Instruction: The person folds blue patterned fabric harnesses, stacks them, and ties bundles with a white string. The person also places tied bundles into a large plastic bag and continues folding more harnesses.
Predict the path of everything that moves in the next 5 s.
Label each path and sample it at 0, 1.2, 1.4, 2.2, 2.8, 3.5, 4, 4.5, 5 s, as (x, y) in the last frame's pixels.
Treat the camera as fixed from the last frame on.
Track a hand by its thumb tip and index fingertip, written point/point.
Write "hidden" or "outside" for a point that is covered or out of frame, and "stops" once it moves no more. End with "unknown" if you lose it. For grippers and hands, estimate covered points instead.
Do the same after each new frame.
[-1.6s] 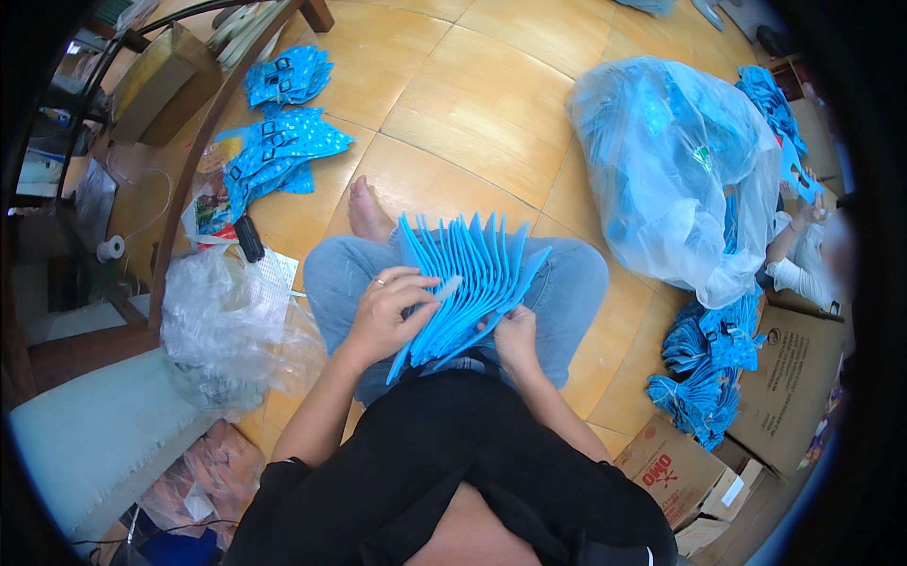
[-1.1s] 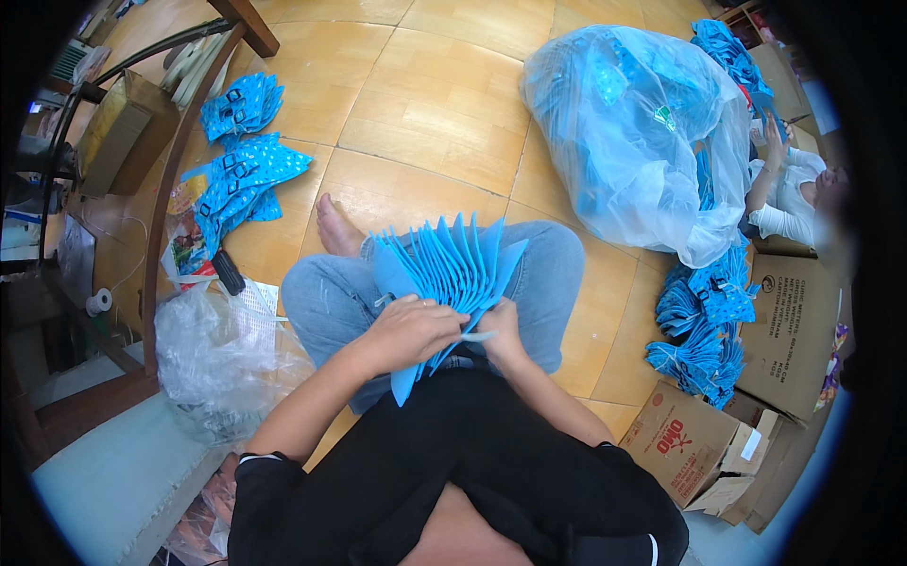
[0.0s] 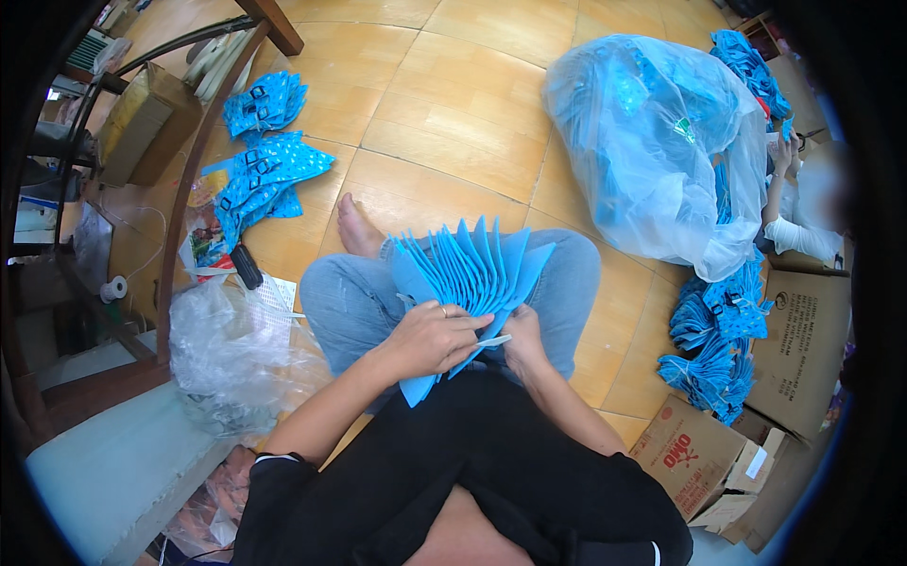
white tying string: (490, 342) (495, 333) (485, 331) (396, 278) (467, 310) (514, 299) (508, 326) (508, 300) (497, 284)
left hand: (471, 350)/(479, 337) (473, 338)/(474, 330) (463, 333)/(469, 323) (408, 290)/(414, 298) (465, 315)/(464, 311) (503, 314)/(500, 315) (484, 331)/(484, 326) (489, 305)/(484, 304) (487, 305)/(475, 308)
right hand: (486, 307)/(487, 301) (503, 325)/(500, 313) (509, 324)/(499, 315) (508, 313)/(509, 301) (526, 316)/(533, 299) (493, 310)/(507, 290) (536, 308)/(533, 292) (521, 336)/(519, 315) (508, 298)/(506, 281)

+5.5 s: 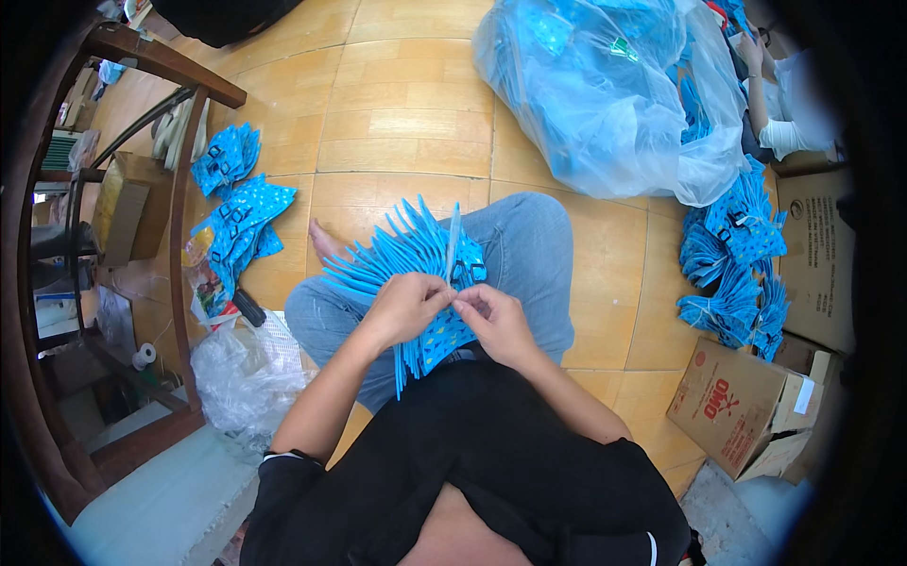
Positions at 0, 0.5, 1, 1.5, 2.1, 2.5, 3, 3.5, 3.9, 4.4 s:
white tying string: (452, 262) (474, 325) (482, 313) (458, 329) (439, 325) (424, 299) (440, 296) (439, 295) (485, 283) (483, 296)
left hand: (451, 296)/(444, 304) (450, 305)/(448, 299) (451, 306)/(448, 300) (447, 297)/(445, 297) (446, 303)/(447, 300) (418, 301)/(423, 294) (427, 286)/(439, 286) (428, 291)/(436, 288) (444, 301)/(449, 283) (445, 306)/(445, 302)
right hand: (459, 306)/(458, 299) (460, 302)/(457, 294) (458, 308)/(460, 302) (462, 297)/(458, 291) (469, 298)/(468, 295) (475, 290)/(475, 293) (467, 277)/(463, 290) (451, 299)/(461, 301) (454, 292)/(456, 307) (460, 302)/(460, 316)

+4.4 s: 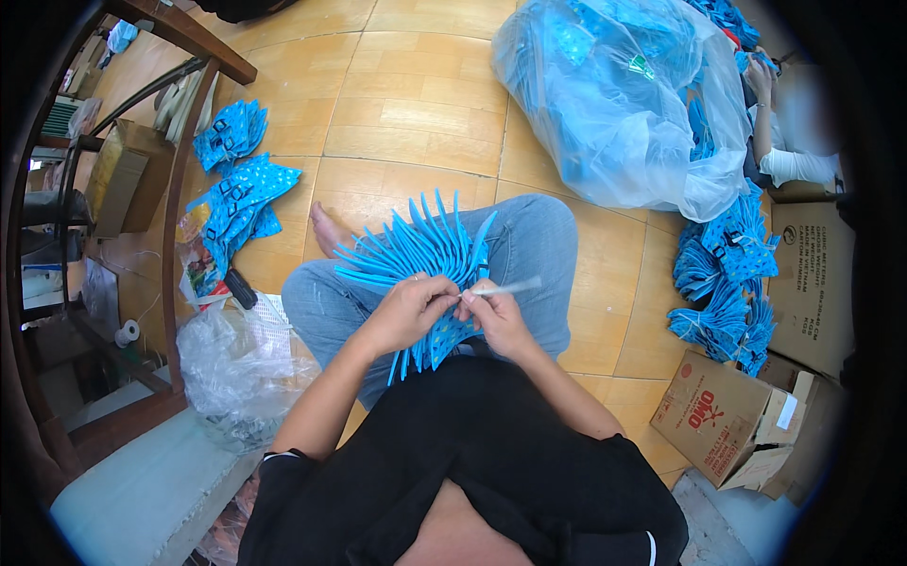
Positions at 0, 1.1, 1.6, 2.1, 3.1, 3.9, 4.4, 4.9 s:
white tying string: (489, 291) (475, 302) (485, 285) (468, 292) (439, 307) (424, 298) (426, 305) (395, 305)
left hand: (451, 298)/(451, 295) (455, 312)/(457, 308) (457, 307)/(457, 301) (462, 302)/(462, 295) (436, 300)/(441, 299) (390, 298)/(386, 298) (341, 294)/(339, 294) (307, 259)/(294, 249)
right hand: (466, 296)/(464, 309) (479, 272)/(471, 286) (475, 298)/(469, 307) (478, 297)/(470, 296) (445, 297)/(436, 287) (459, 289)/(455, 289) (474, 285)/(461, 296) (415, 289)/(423, 295)

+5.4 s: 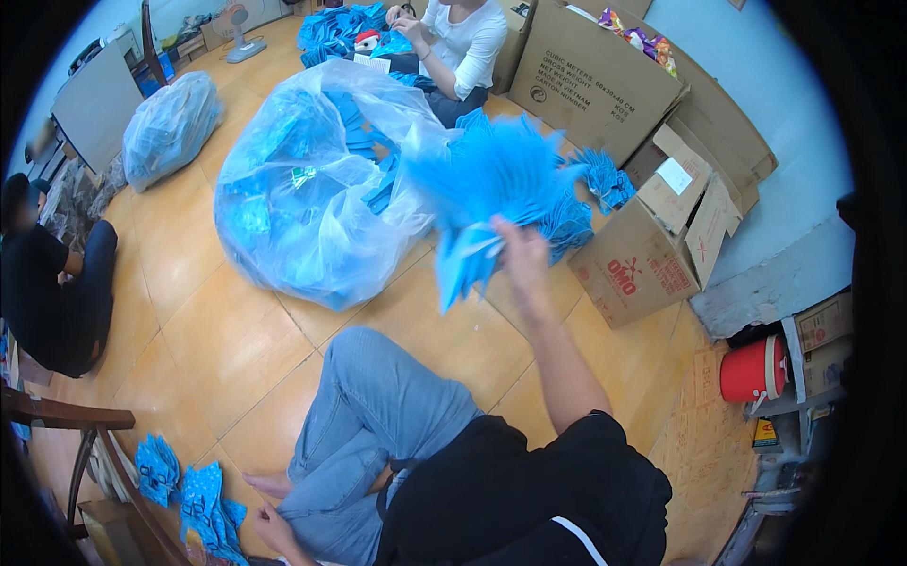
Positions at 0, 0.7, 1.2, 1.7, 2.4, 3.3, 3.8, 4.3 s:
bundle of folded blue harnesses: (485, 191) (509, 172) stops
left hand: (262, 502)/(269, 511) (268, 506)/(268, 512) (278, 521)/(269, 529) (278, 520)/(270, 529) (279, 518)/(271, 527) stops
right hand: (493, 219)/(494, 224) (544, 180)/(539, 182) (464, 172)/(462, 169) (232, 288)/(225, 265) (429, 187)/(446, 193) (413, 201)/(400, 183) (401, 193)/(421, 155) (373, 179)/(385, 151)

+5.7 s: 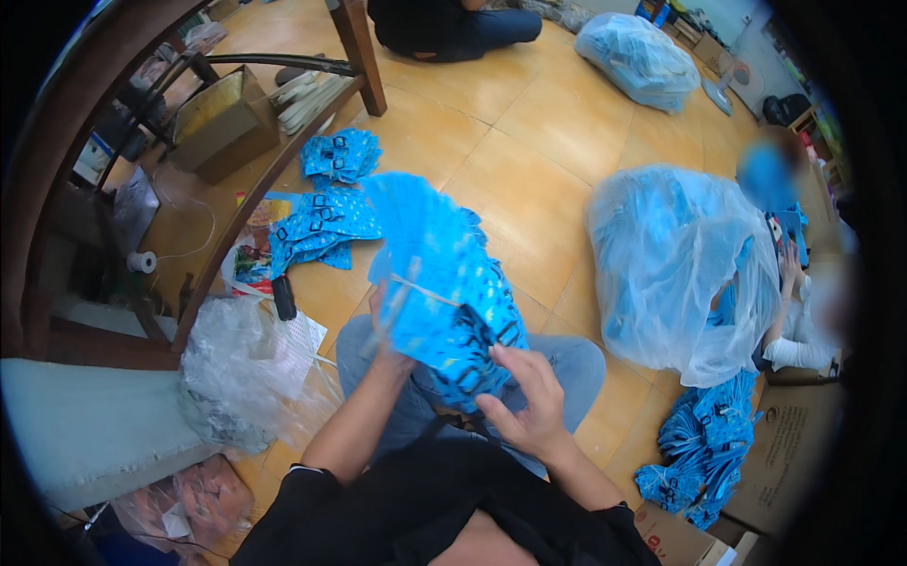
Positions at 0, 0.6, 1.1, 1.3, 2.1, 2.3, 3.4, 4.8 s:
stack of blue patterned harnesses: (446, 290) (482, 350) (476, 355) (478, 355) (471, 356) (472, 354) (465, 355) (478, 351)
white tying string: (415, 289) (436, 336) (432, 342) (428, 339) (397, 346) (416, 349) (258, 290) (250, 291)
left hand: (393, 282)/(420, 261) (421, 381)/(430, 393) (430, 352)/(427, 337) (424, 347)/(422, 337) (354, 344)/(358, 347) (394, 335)/(396, 326) (193, 315)/(203, 319) (461, 349)/(427, 321)
right hand: (470, 402)/(495, 343) (465, 389)/(472, 349) (453, 394)/(458, 360) (451, 394)/(457, 358) (447, 392)/(459, 348) (447, 392)/(461, 349) (448, 391)/(463, 342) (465, 374)/(463, 344)

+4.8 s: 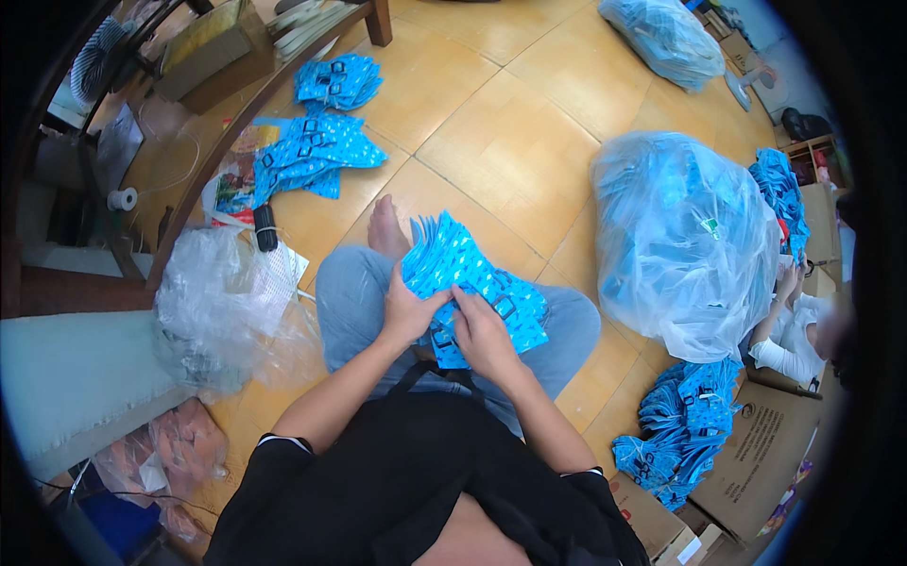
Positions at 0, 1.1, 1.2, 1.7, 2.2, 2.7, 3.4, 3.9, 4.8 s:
stack of blue patterned harnesses: (471, 293) (498, 211) (484, 233) (487, 234) (480, 233) (489, 197) stops
single blue patterned harness with black buckles: hidden (499, 207) (486, 231) (487, 234) (482, 234) (508, 249) (507, 261) (508, 277) (508, 272)
left hand: (452, 290)/(417, 256) (479, 205)/(464, 158) (470, 216)/(457, 180) (470, 227)/(461, 190) (468, 231)/(462, 191) (440, 236)/(431, 197) (420, 256)/(431, 232) (442, 240)/(457, 246) (439, 234)/(446, 243)
right hand: (455, 317)/(455, 284) (520, 224)/(526, 206) (507, 228)/(508, 217) (512, 208)/(510, 210) (526, 209)/(526, 219) (568, 269)/(551, 260) (580, 281)/(568, 285) (582, 269)/(566, 284) (592, 270)/(571, 290)

